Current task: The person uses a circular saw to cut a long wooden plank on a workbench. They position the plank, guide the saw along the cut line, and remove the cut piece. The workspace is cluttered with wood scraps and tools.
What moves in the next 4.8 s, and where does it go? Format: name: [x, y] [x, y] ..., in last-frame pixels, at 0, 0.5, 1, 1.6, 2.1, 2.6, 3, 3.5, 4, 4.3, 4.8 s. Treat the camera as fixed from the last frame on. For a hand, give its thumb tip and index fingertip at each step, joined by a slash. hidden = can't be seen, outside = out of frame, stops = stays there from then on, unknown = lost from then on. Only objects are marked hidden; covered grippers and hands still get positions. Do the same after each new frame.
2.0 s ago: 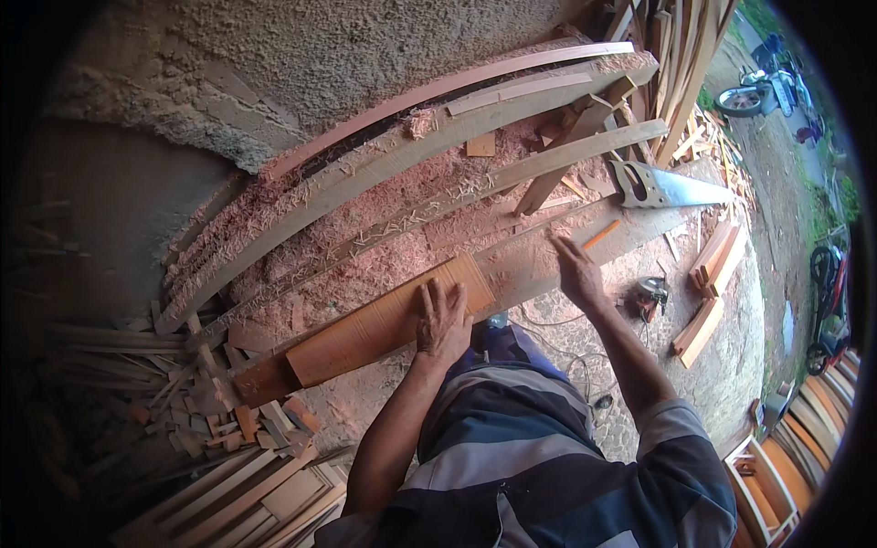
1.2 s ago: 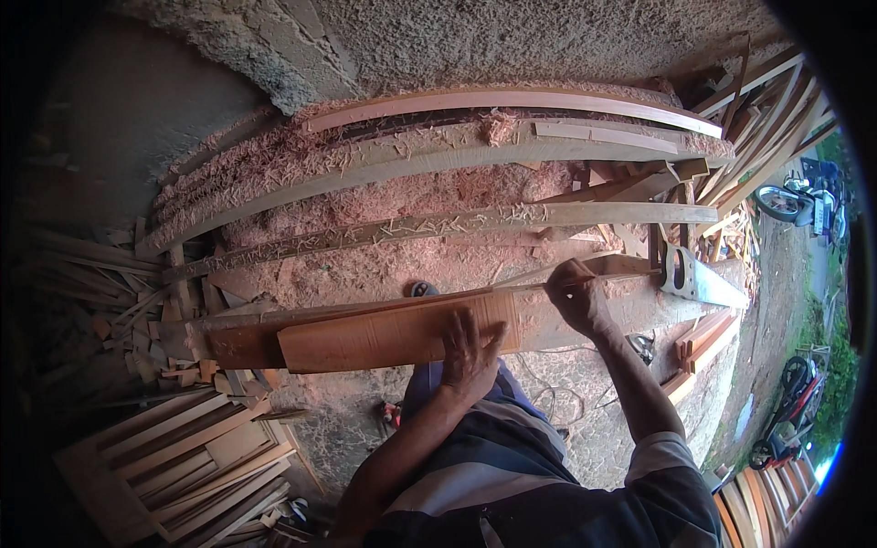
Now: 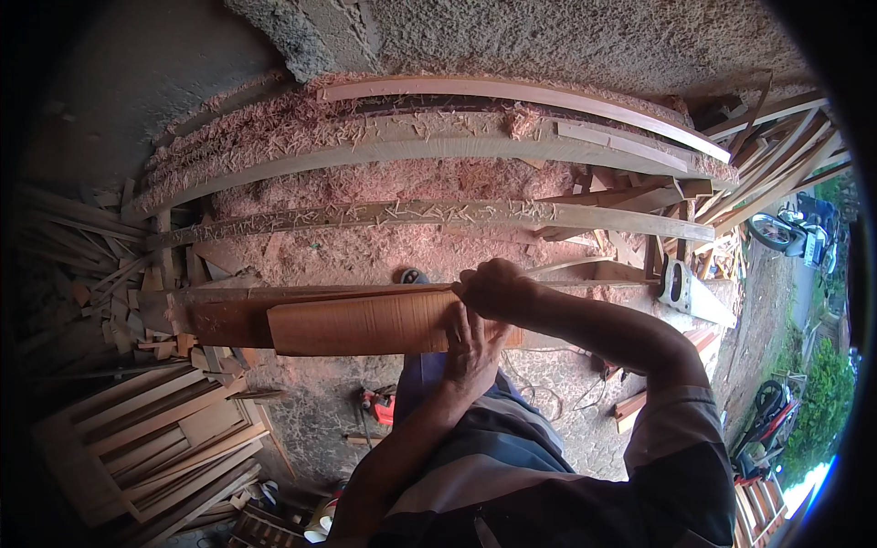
orange pencil: [456, 286] [441, 285] [507, 282] [522, 276] [476, 132] [451, 129] [476, 206] [498, 268] [442, 288] [451, 316] [556, 362]
shorter light orange plank: [392, 325] [392, 325] [394, 317] [377, 300] [341, 148] [351, 135] stops
longer reddish-brown plank: [233, 325] [233, 325] [233, 325] [233, 325] [233, 325] [233, 325] [233, 325] [306, 330] [319, 316] [328, 333] [339, 318]
left hand: [496, 352]/[509, 321] [494, 350]/[506, 320] [480, 354]/[490, 312] [370, 321]/[385, 262] [325, 187]/[346, 116] [333, 171]/[332, 119] [337, 201]/[300, 166] [383, 318]/[368, 332] [352, 327]/[369, 324] [349, 335]/[370, 346] [491, 306]/[491, 302]
right hand: [474, 299]/[470, 291] [461, 297]/[457, 291] [509, 296]/[522, 278] [511, 286]/[510, 284] [467, 151]/[470, 164] [452, 148]/[456, 127] [473, 225]/[476, 212] [494, 283]/[497, 250] [441, 301]/[443, 277] [446, 325]/[453, 296] [545, 366]/[544, 357]

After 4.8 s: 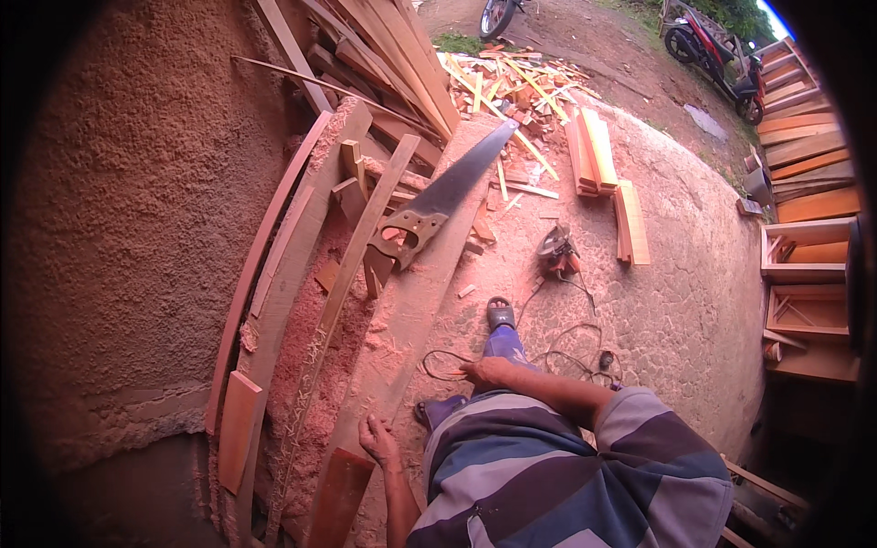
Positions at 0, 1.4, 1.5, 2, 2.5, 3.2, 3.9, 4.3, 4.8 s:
orange pencil: [463, 373] [535, 264] [536, 255] [514, 163] [521, 191] [564, 238] [554, 240] [563, 252] [564, 233]
hand saw: [441, 196] [441, 196] [441, 196] [448, 195] [399, 176] [373, 203] [384, 180] stops
left hand: [371, 416]/[375, 410] [389, 317]/[383, 317] [388, 316]/[381, 318] [395, 246]/[381, 248] [394, 277]/[392, 274] [404, 266]/[397, 278] [468, 145]/[448, 144] [480, 144]/[458, 145] [486, 141]/[462, 138]
right hand: [467, 381]/[466, 374] [526, 276]/[537, 285] [529, 266]/[537, 275] [504, 164]/[506, 173] [514, 192]/[514, 202] [560, 239]/[560, 249] [552, 238]/[553, 248] [561, 250]/[561, 260] [564, 232]/[566, 241]

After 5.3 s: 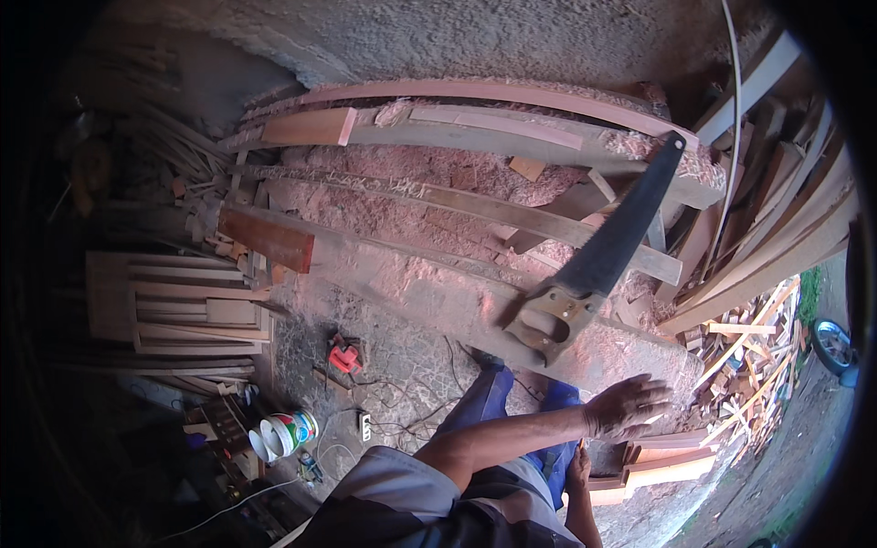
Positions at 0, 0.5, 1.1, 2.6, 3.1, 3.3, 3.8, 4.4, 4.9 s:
longer reddish-brown plank: [266, 238] [266, 238] [266, 238] [266, 238] [266, 238] [266, 238] [266, 238] [266, 238] [246, 230]
thin flat wood strip: hidden hidden hidden hidden hidden hidden hidden [302, 216] [235, 199]
left hand: [646, 430]/[668, 404] [481, 433]/[484, 421] [482, 396]/[480, 381] [272, 305]/[275, 302] [238, 217]/[233, 216] [233, 217]/[232, 220] unknown
right hand: [573, 448]/[570, 444] [559, 431]/[564, 435] [550, 385]/[557, 376] [259, 212]/[268, 206] [316, 208]/[319, 208] [328, 215]/[331, 214] [343, 214]/[347, 214] [306, 212]/[308, 209] [242, 193]/[236, 192]

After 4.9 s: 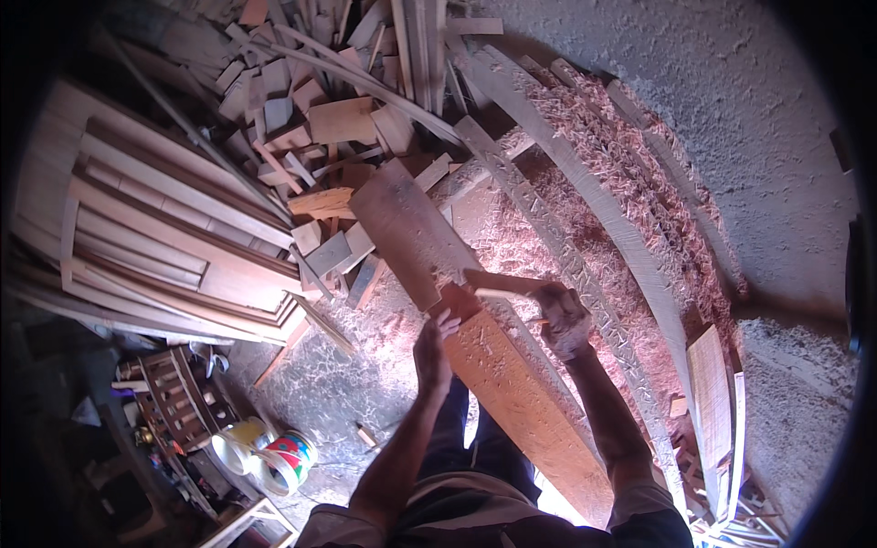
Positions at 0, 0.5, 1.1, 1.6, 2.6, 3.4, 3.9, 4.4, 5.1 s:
longer reddish-brown plank: [521, 404] [523, 404] [533, 410] [529, 423] [533, 416] [572, 474] [591, 502] stops
thin flat wood strip: [504, 284] [469, 306] [478, 297] [474, 295] [478, 291] [404, 262] hidden hidden hidden
left hand: [432, 322]/[443, 310] [441, 322]/[434, 304] [436, 323]/[433, 314] [439, 323]/[429, 311] [428, 315]/[431, 308] [416, 284]/[391, 268] [609, 479]/[625, 463] [623, 519]/[636, 511] [629, 536]/[642, 532]
right hand: [547, 311]/[534, 293] [513, 304]/[496, 287] [502, 428]/[539, 379] [511, 427]/[539, 393] [484, 399]/[514, 367] [495, 453]/[509, 434] [539, 518]/[548, 508] [480, 524]/[478, 517] [505, 547]/[502, 537]

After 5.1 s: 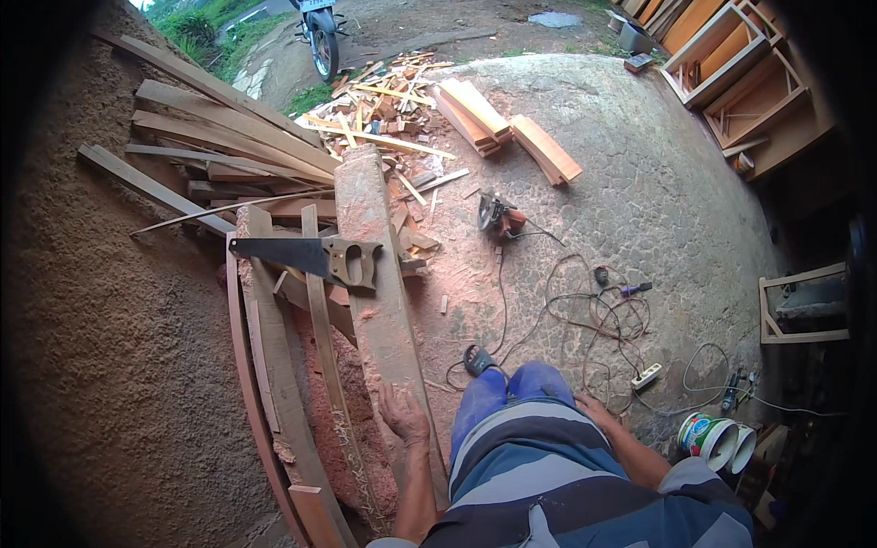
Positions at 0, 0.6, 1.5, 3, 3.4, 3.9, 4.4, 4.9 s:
orange pencil: hidden hidden [535, 199] hidden [346, 111] [388, 121] [485, 227] hidden
small notched wood block: hidden hidden hidden [361, 154] [336, 125] [377, 143] [436, 268] [430, 410]
left hand: [409, 394]/[388, 384] [425, 309]/[403, 296] [356, 176]/[340, 178] [371, 159]/[361, 178] [369, 155]/[357, 172] [386, 144]/[360, 165] [453, 279]/[444, 283] [455, 420]/[454, 402]
right hand: [573, 404]/[571, 397] [582, 341]/[580, 344] [532, 199]/[532, 202] [360, 156]/[357, 151] [344, 119]/[338, 116] [379, 128]/[373, 140] [435, 257]/[422, 261] [426, 418]/[414, 405]

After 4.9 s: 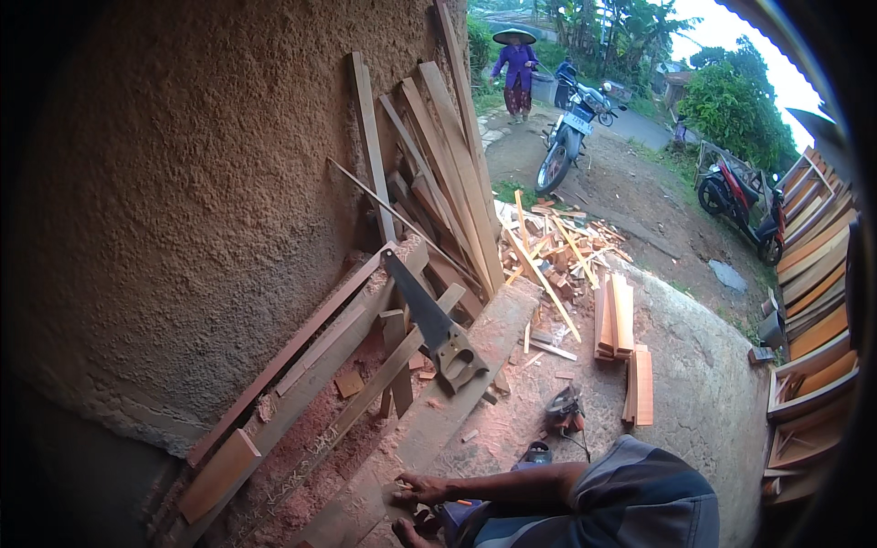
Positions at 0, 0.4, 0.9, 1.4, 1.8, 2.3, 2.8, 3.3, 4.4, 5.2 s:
orange pencil: hidden hidden hidden hidden hidden [391, 538] hidden hidden hidden [387, 461]
small notched wood block: [401, 496] [381, 509] [344, 530] [343, 534] [338, 539] [338, 540] [336, 542] [336, 540] hidden hidden
left hand: [406, 516]/[417, 505] outside/[389, 539] outside outside outside outside outside outside outside outside
right hand: [396, 499]/[393, 482] [380, 514]/[375, 488] [347, 526]/[340, 502] [337, 536]/[332, 515] outside/[323, 524] [340, 546]/[321, 525] [335, 544]/[322, 529] [336, 543]/[322, 526] [386, 472]/[365, 477] [480, 544]/[477, 534]

